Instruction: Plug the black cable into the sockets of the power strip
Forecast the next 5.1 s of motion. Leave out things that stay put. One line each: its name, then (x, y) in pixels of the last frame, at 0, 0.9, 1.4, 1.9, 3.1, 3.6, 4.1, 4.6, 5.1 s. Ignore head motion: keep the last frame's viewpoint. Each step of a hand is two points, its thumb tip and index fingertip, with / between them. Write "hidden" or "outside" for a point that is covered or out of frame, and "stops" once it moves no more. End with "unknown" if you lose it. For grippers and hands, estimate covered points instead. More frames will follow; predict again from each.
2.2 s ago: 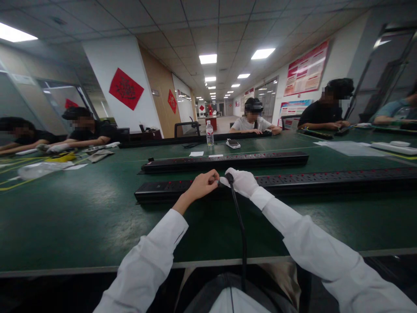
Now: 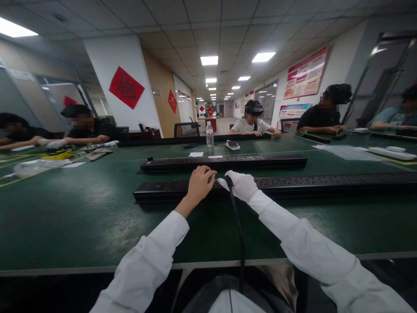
black power cable with plug: (240, 229) (240, 229) (239, 229) (239, 229) (244, 221) (237, 220) (230, 223) stops
long black power strip with red sockets: (272, 187) (272, 188) (272, 188) (272, 187) (269, 187) (260, 186) stops
left hand: (213, 176)/(217, 173) (209, 175)/(213, 167) (209, 175)/(212, 168) (210, 176)/(212, 174) (206, 172)/(209, 170) (203, 170)/(206, 168) (204, 172)/(205, 171) stops
right hand: (221, 180)/(229, 179) (222, 180)/(229, 179) (222, 180)/(229, 179) (222, 180)/(230, 179) (218, 174)/(224, 173) (209, 177)/(219, 174) (207, 179)/(219, 178) (211, 181)/(218, 179) (209, 183)/(218, 180)

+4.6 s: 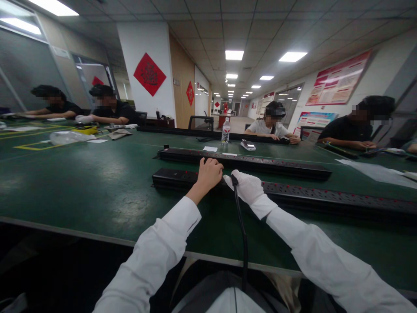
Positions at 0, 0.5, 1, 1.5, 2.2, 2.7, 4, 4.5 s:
black power cable with plug: (243, 226) (242, 225) (242, 225) (265, 229) (260, 229) stops
long black power strip with red sockets: (278, 193) (278, 191) (279, 193) (296, 197) stops
right hand: (229, 178)/(235, 178) (227, 180)/(235, 179) (226, 179)/(234, 179) (243, 181)/(250, 183) stops

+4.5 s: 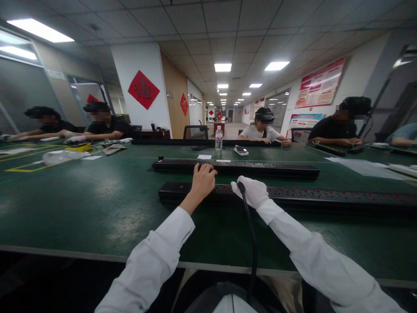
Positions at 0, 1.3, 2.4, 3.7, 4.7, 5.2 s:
left hand: (213, 175)/(218, 174) (212, 174)/(218, 170) (213, 175)/(218, 171) (213, 175)/(217, 167) stops

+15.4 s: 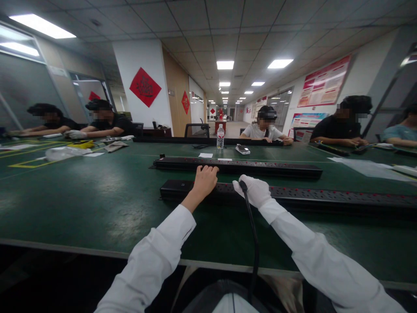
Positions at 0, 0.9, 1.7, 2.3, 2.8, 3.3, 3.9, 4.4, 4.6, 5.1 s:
black power cable with plug: (254, 231) (254, 231) (256, 231) (258, 230) (265, 221) (247, 228) (241, 229) (240, 231) stops
right hand: (237, 182)/(243, 186) (237, 182)/(243, 185) (237, 181)/(244, 186) (237, 180)/(245, 185) (243, 168)/(246, 169) (227, 178)/(233, 180) (224, 178)/(231, 182) (225, 181)/(230, 184) stops

